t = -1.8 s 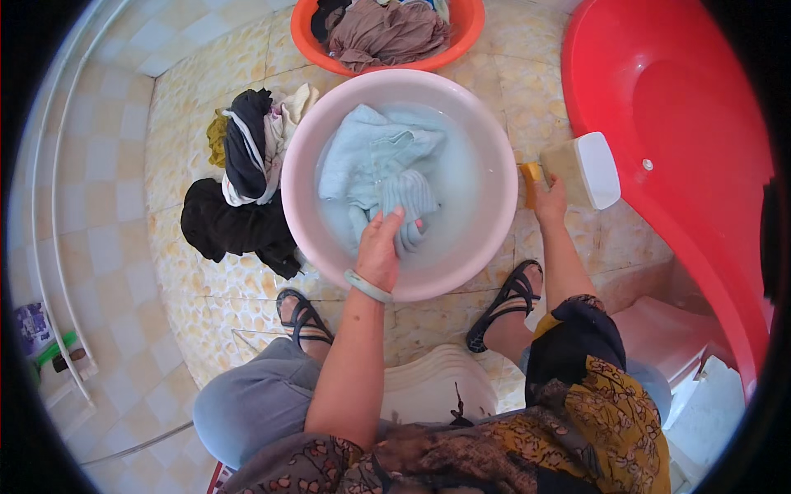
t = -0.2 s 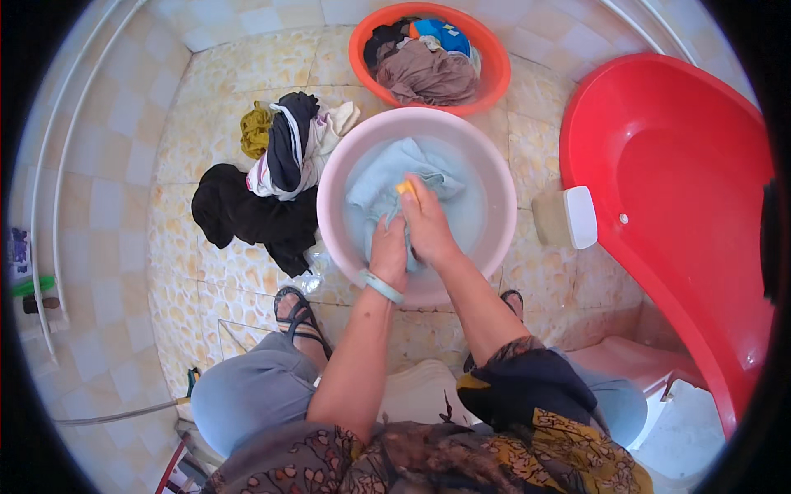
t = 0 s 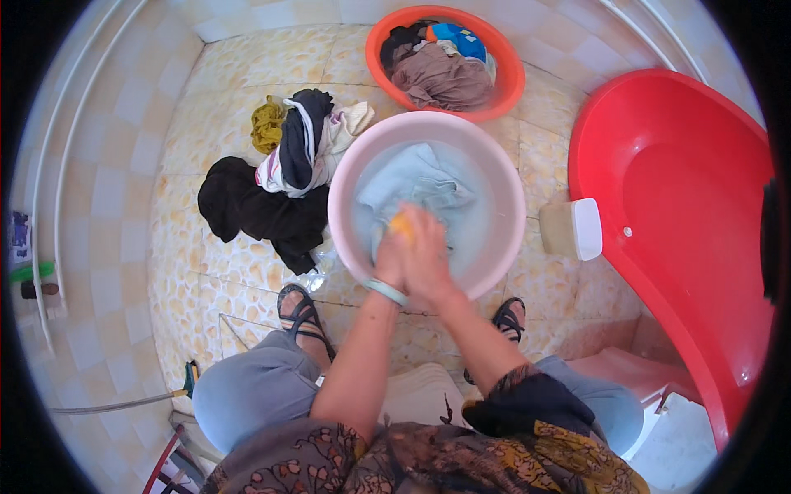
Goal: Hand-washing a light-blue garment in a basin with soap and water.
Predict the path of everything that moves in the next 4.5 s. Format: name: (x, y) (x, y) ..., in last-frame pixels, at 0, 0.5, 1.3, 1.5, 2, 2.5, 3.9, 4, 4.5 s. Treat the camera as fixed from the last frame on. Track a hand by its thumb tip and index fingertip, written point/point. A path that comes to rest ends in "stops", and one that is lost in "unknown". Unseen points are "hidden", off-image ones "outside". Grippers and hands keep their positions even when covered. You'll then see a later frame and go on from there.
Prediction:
light-blue garment: (414, 185) (419, 207) (419, 210) (421, 202) (424, 204) (423, 203) (416, 194) stops
yellow soap bar: (402, 226) (456, 203) (467, 223) (458, 252) (467, 248) (425, 275) (434, 256) (455, 244) (437, 202)
left hand: (415, 233)/(421, 226) (433, 230)/(444, 233) (404, 222)/(426, 224) (393, 216)/(416, 221) (398, 226)/(398, 216) (383, 223)/(419, 218) (376, 214)/(403, 198) (374, 214)/(400, 198) (397, 215)/(423, 202)
right hand: (410, 229)/(414, 201) (438, 204)/(436, 189) (456, 183)/(446, 186) (426, 232)/(425, 223) (452, 216)/(454, 212) (423, 276)/(419, 264) (426, 244)/(436, 217) (450, 222)/(458, 204) (425, 203)/(432, 188)

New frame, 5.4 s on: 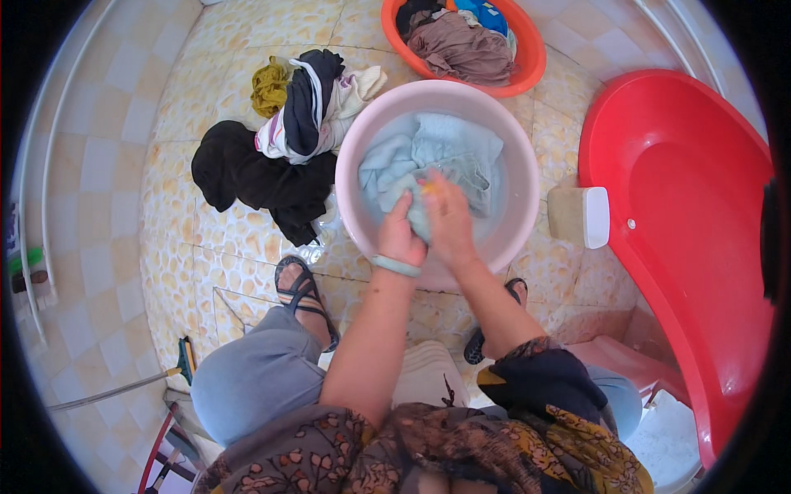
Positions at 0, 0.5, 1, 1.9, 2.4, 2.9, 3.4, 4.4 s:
yellow soap bar: (428, 190) (444, 181) (435, 189) (467, 238) (474, 210) (437, 203) (456, 250) (469, 236)
left hand: (387, 195)/(408, 182) (405, 193)/(428, 181) (422, 203)/(442, 195) (416, 199)/(430, 194) (399, 193)/(418, 189) (417, 204)/(434, 203) (427, 202)/(439, 199) (408, 182)/(415, 182)
right hand: (421, 205)/(425, 183) (441, 175)/(445, 157) (430, 192)/(438, 173) (456, 198)/(459, 203) (445, 186)/(454, 173) (422, 198)/(423, 191) (442, 197)/(433, 204) (457, 197)/(458, 193)

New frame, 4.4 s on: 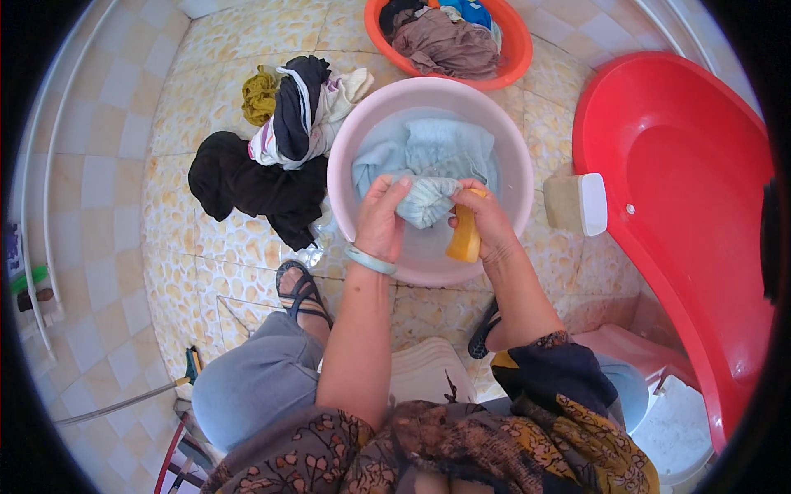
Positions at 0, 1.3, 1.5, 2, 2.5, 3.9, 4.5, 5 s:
light-blue garment: (425, 167) (422, 163) (422, 160) (430, 150) (433, 161) (436, 159) (446, 161) (445, 163)
yellow soap bar: (466, 231) (469, 218) (460, 212) (425, 185) (423, 195) (459, 222) (526, 208) (591, 194)
left hand: (401, 180)/(409, 180) (418, 180)/(438, 171) (390, 173)/(412, 157) (407, 190)/(424, 179) (406, 193)/(421, 183) (389, 184)/(409, 173) (411, 183)/(431, 191) (393, 165)/(409, 164)
right hand: (452, 193)/(453, 188) (450, 171)/(449, 172) (444, 168)/(443, 171) (400, 184)/(414, 158) (411, 195)/(420, 170) (431, 172)/(432, 159) (427, 184)/(424, 178) (560, 180)/(538, 166)

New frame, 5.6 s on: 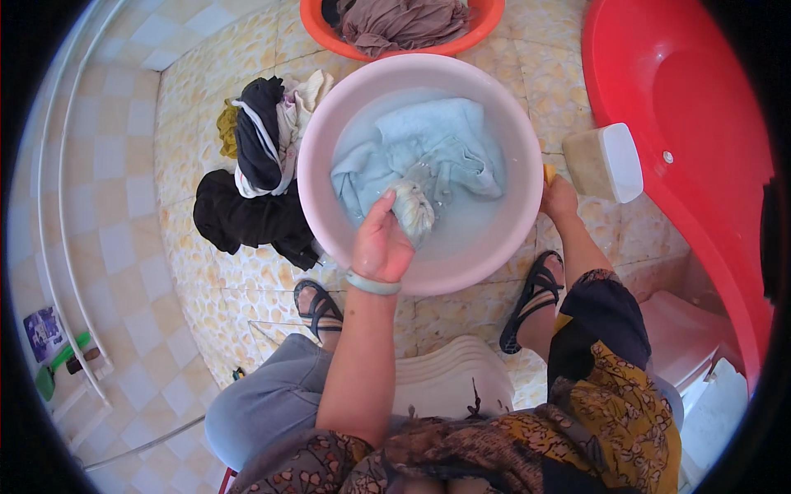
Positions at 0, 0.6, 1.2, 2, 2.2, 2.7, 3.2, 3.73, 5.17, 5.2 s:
light-blue garment: (414, 161) (412, 161) (406, 159) (399, 164) (406, 161) (397, 165) (403, 166) (406, 163) (391, 168) (392, 168)
yellow soap bar: (549, 175) (540, 202) stops
left hand: (389, 191)/(411, 180) (402, 198)/(414, 183) (385, 188)/(402, 170) (377, 191)/(402, 191) (387, 195)/(402, 191) (386, 207)/(404, 210) (411, 198)/(429, 198) (404, 216)/(407, 210) (397, 200)/(409, 186) (390, 198)/(402, 184)
right hand: (537, 179)/(550, 188) (570, 169)/(577, 174) (441, 152)/(417, 164) (383, 188)/(402, 199) (376, 209)/(394, 215) (377, 219)/(386, 220) (397, 178)/(398, 175) (372, 224)/(371, 220) (459, 130)/(446, 133) (458, 131)/(445, 136)

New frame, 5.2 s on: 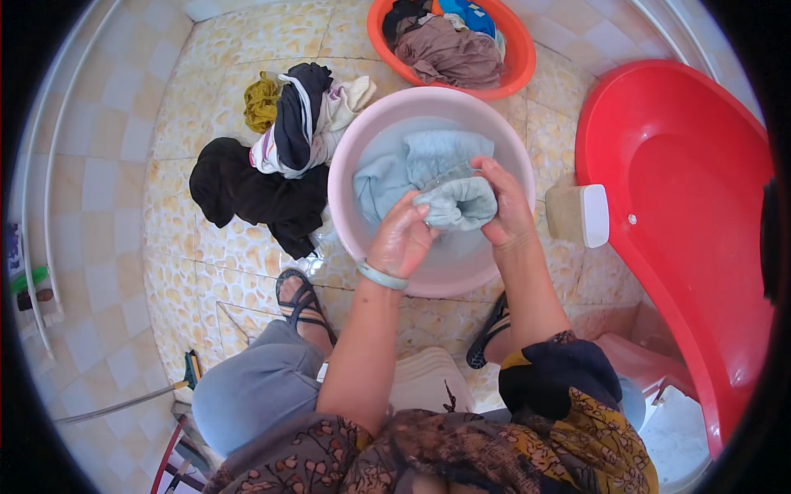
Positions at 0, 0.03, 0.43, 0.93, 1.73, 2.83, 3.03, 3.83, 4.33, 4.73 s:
left hand: (429, 205)/(439, 196) (425, 201)/(436, 192) (400, 186)/(415, 193) (429, 195)/(446, 201) (432, 202)/(441, 203) (452, 210)/(457, 209) (444, 208)/(459, 207) (404, 202)/(430, 205) (423, 205)/(440, 205) (423, 202)/(444, 205)
right hand: (488, 161)/(475, 161) (487, 162)/(475, 163) (400, 234)/(412, 239) (418, 190)/(430, 203) (427, 182)/(428, 180) (492, 159)/(475, 165) (496, 167)/(479, 171) (414, 224)/(420, 231) (422, 204)/(429, 207) (431, 203)/(434, 199)

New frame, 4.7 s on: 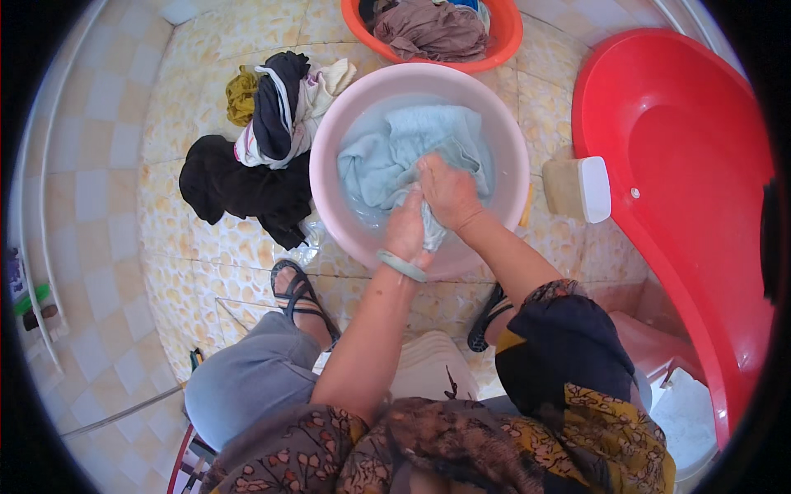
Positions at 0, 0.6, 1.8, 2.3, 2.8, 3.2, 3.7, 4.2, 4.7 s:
left hand: (403, 183)/(425, 185) (390, 197)/(403, 191) (397, 204)/(412, 190) (401, 197)/(418, 186) (392, 192)/(402, 177) (396, 196)/(406, 181) (388, 196)/(402, 182) (387, 204)/(393, 186) (375, 192)/(390, 178)
right hand: (410, 184)/(413, 180) (386, 213)/(384, 209) (402, 200)/(388, 177) (409, 191)/(389, 169) (405, 197)/(388, 176) (404, 195)/(390, 173) (400, 206)/(383, 187) (377, 235)/(356, 223) (419, 206)/(408, 196)

